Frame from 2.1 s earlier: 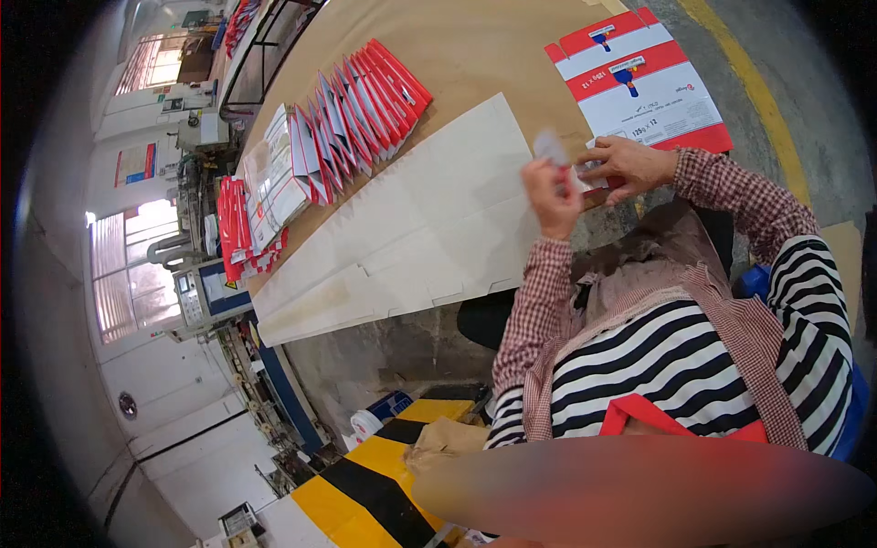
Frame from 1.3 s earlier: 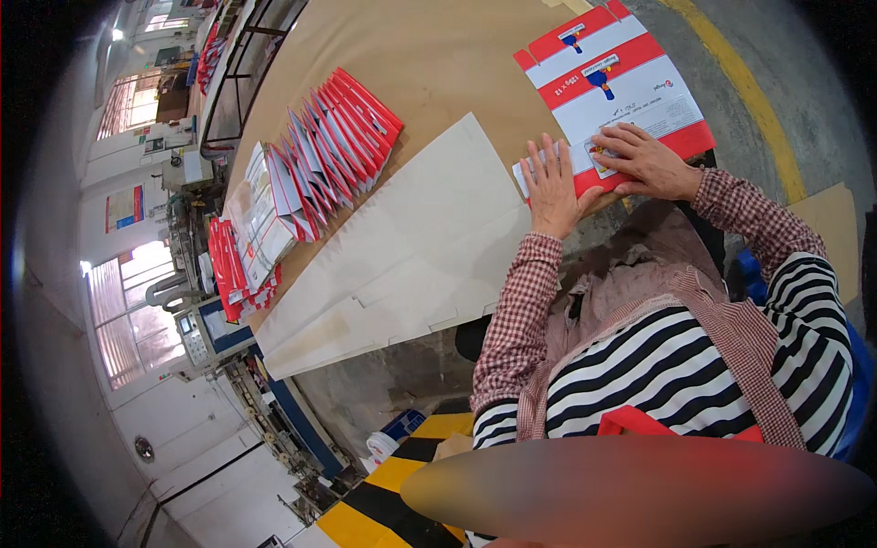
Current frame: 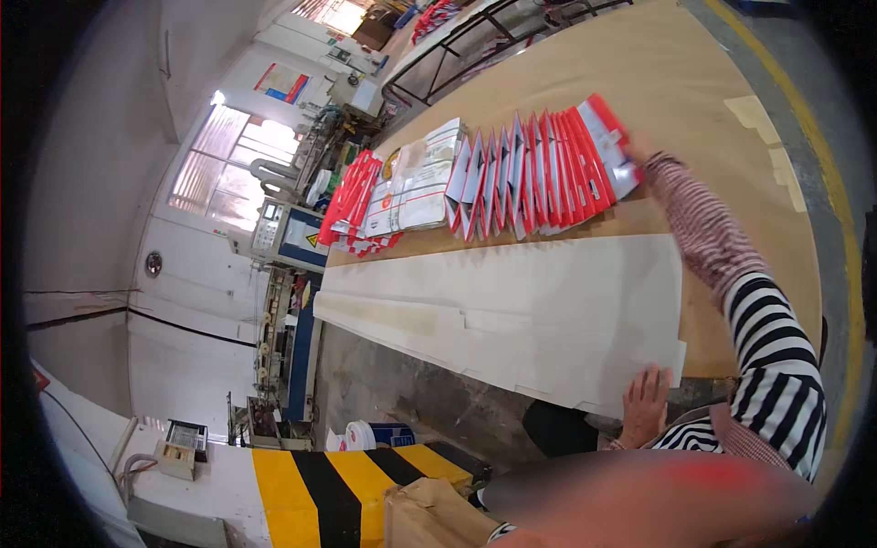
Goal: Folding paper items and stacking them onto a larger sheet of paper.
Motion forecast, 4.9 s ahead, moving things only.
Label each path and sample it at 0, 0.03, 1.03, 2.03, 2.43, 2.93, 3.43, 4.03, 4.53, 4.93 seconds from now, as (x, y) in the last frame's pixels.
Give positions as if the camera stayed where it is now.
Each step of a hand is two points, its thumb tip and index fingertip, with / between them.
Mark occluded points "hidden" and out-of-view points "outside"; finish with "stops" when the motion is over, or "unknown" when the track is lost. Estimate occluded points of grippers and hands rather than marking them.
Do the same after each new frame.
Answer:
red and white paper carton: (607, 144) (588, 151) (588, 158) stops
red and white paper carton: (610, 322) (610, 322) (769, 296) (776, 283) (790, 291) (768, 280) (764, 283) (775, 292) (776, 296) (783, 302)
left hand: (660, 403)/(656, 368) (659, 401)/(659, 368) (724, 365)/(738, 337) (698, 332)/(695, 315) (745, 390)/(759, 332) (696, 377)/(705, 349) (675, 332)/(665, 319) (656, 384)/(671, 356) (631, 349)/(595, 348) (720, 357)/(718, 325)
right hand: (609, 155)/(608, 141) (596, 159)/(597, 149) (816, 366)/(818, 346) (766, 354)/(765, 329) (824, 348)/(842, 324) (778, 336)/(762, 302) (762, 343)/(764, 315) (720, 370)/(715, 344) (715, 376)/(710, 348) (724, 385)/(713, 354)

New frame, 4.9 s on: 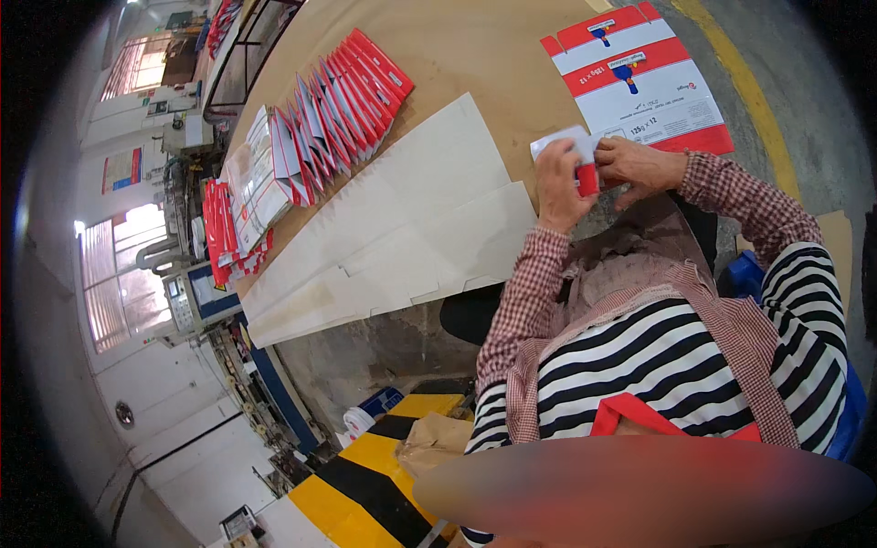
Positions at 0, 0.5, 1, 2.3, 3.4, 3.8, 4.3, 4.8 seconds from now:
red and white paper carton: (636, 99) (638, 101) (629, 97) (389, 49) stops
red and white paper carton: (452, 212) (452, 212) (452, 212) (452, 212) (634, 90) (647, 88) (648, 85) (647, 70)
left hand: (600, 180)/(579, 150) (615, 187)/(570, 124) (605, 168)/(584, 126) (562, 254)/(547, 221) (619, 180)/(621, 164) (631, 185)/(639, 158) (636, 191)/(624, 155) (681, 235)/(676, 164)
right hand: (620, 205)/(592, 179) (644, 180)/(613, 142) (644, 181)/(623, 149) (409, 47)/(405, 40) (719, 158)/(711, 131) (659, 164)/(649, 141) (660, 168)/(648, 145) (663, 139)/(675, 95)

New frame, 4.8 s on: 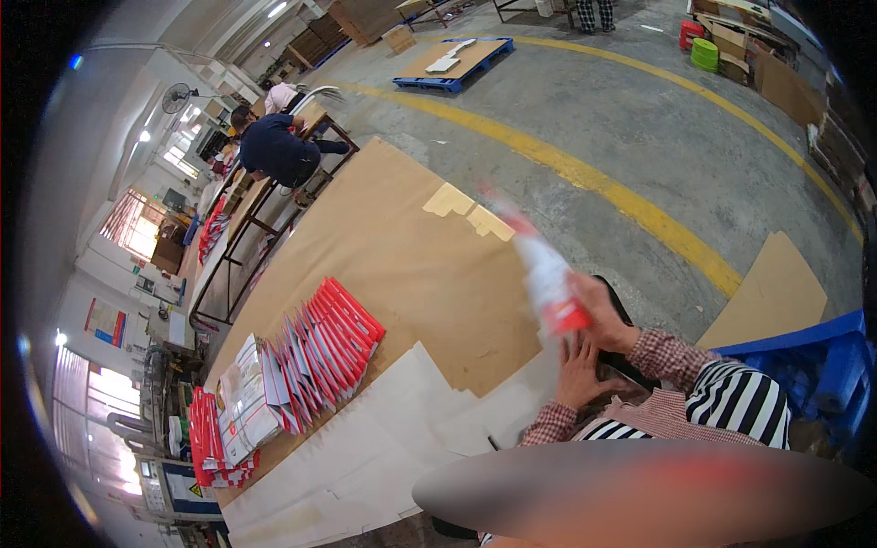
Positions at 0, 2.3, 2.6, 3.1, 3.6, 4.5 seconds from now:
red and white paper carton: (545, 274) (545, 306) (543, 304) (545, 303) (542, 295) (362, 295)
left hand: (620, 382)/(594, 332) (548, 383)/(503, 348) (550, 380)/(501, 342) (546, 371)/(507, 343) (518, 354)/(500, 332) (512, 442)/(491, 419)
right hand: (573, 320)/(569, 284) (567, 365)/(534, 354) (574, 355)/(537, 339) (566, 370)/(540, 345) (606, 290)/(605, 277) (370, 293)/(363, 281)

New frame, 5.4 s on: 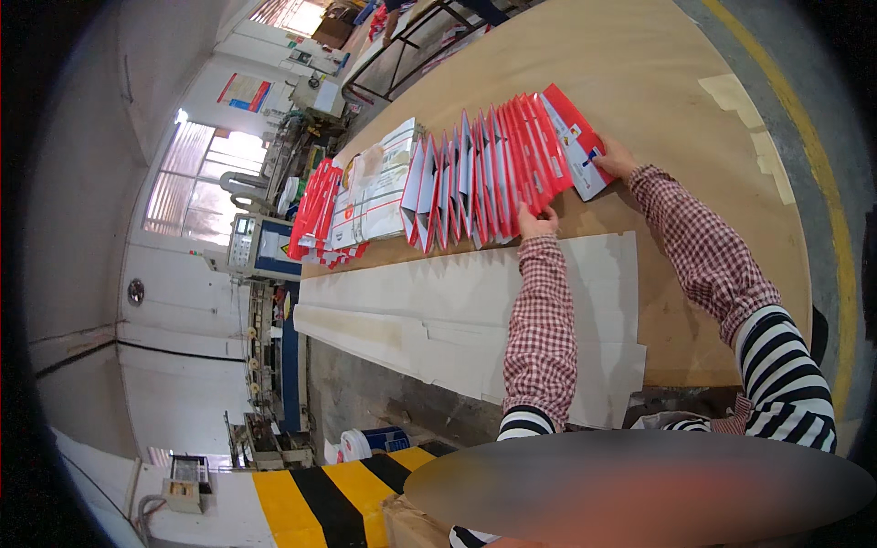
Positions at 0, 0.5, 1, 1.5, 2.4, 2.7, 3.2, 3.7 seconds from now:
red and white paper carton: (577, 141) (609, 148) (543, 143) (548, 142) (498, 160) (509, 154) stops
red and white paper carton: (589, 332) (589, 332) (589, 332) (589, 332) (589, 332) (589, 332) (577, 342) (681, 357)
bunch of folded red and white cartons: (486, 174) (469, 170) (473, 172) (476, 181) (453, 180) (461, 171) stops
left hand: (504, 199)/(520, 200) (470, 193)/(477, 186) (489, 199)/(503, 193) (463, 237)/(465, 239) (433, 194)/(416, 203) (596, 353)/(574, 333) (620, 410)/(617, 383) (734, 424)/(755, 403)
right hand: (590, 157)/(586, 132) (681, 119)/(655, 91) (554, 163)/(548, 153) (522, 148)/(542, 124) (502, 179)/(512, 155) (648, 285)/(626, 236) (701, 370)/(708, 321) (744, 388)/(744, 373)

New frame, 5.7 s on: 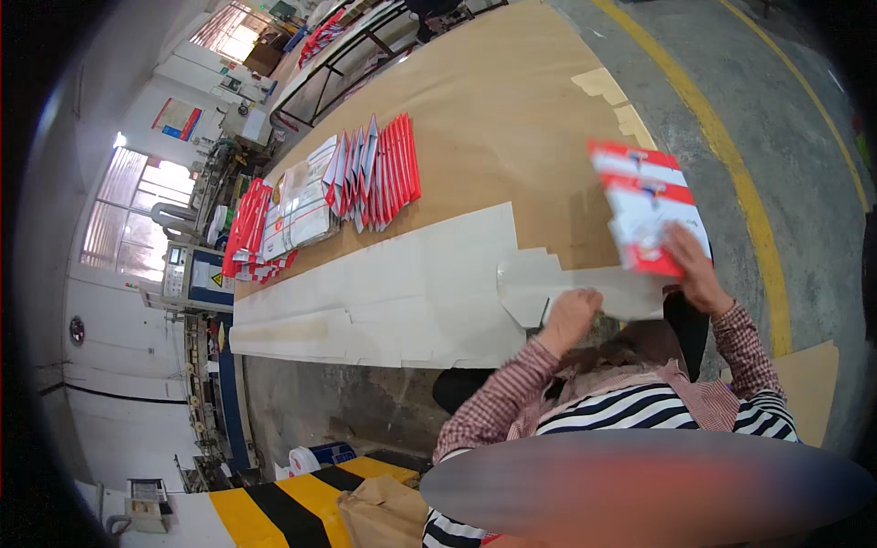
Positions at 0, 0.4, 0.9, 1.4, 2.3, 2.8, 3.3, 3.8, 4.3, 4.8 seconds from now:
red and white paper carton: (650, 216) (638, 240) (643, 236) (643, 236) (647, 242) (649, 247) (650, 236) (651, 230) (524, 132) (430, 154)
left hand: (594, 318)/(599, 296) (557, 290)/(549, 279) (560, 351)/(557, 319) (514, 318)/(483, 328) (527, 320)/(524, 319) (619, 326)/(596, 264) (617, 309)/(592, 252) (608, 271)/(603, 241) (549, 330)/(519, 304) (534, 349)/(527, 323)
right hand: (678, 275)/(662, 239) (654, 292)/(651, 263) (610, 325)/(593, 297) (606, 324)/(590, 295) (611, 328)/(594, 298) (636, 322)/(613, 290) (638, 310)/(626, 269) (728, 262)/(730, 247) (578, 118)/(571, 97) (435, 152)/(440, 142)

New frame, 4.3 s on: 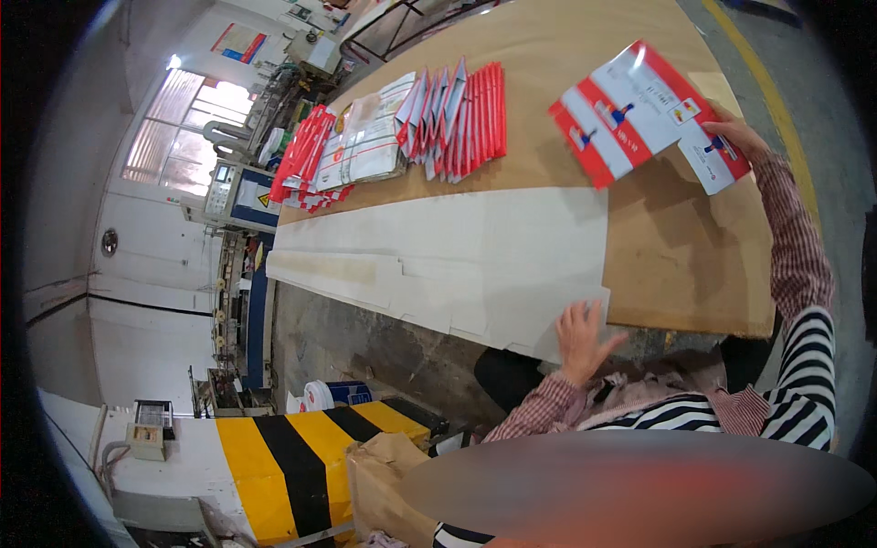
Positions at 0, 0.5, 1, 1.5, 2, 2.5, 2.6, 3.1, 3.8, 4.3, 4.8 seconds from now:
red and white paper carton: (644, 115) (528, 108) (515, 115) stops
red and white paper carton: (548, 277) (548, 277) (536, 273) (733, 278) (741, 283) (746, 281) (740, 278) (718, 258) (728, 268) stops
left hand: (620, 335)/(597, 299) (596, 347)/(598, 319) (584, 344)/(587, 326) (696, 349)/(707, 326) (703, 347)/(718, 315) (693, 350)/(706, 314) (690, 360)/(706, 316) (699, 394)/(728, 345) (622, 306)/(610, 293) (626, 300)/(624, 288) (605, 325)/(592, 295)
right hand: (702, 120)/(697, 94) (535, 107)/(541, 97) (606, 209)/(585, 169) (783, 335)/(785, 326) (732, 334)/(739, 301) (728, 343)/(730, 319) (750, 338)/(763, 311) (722, 323)/(710, 286) (722, 328)/(730, 303) (661, 318)/(662, 267) (670, 348)/(664, 315)

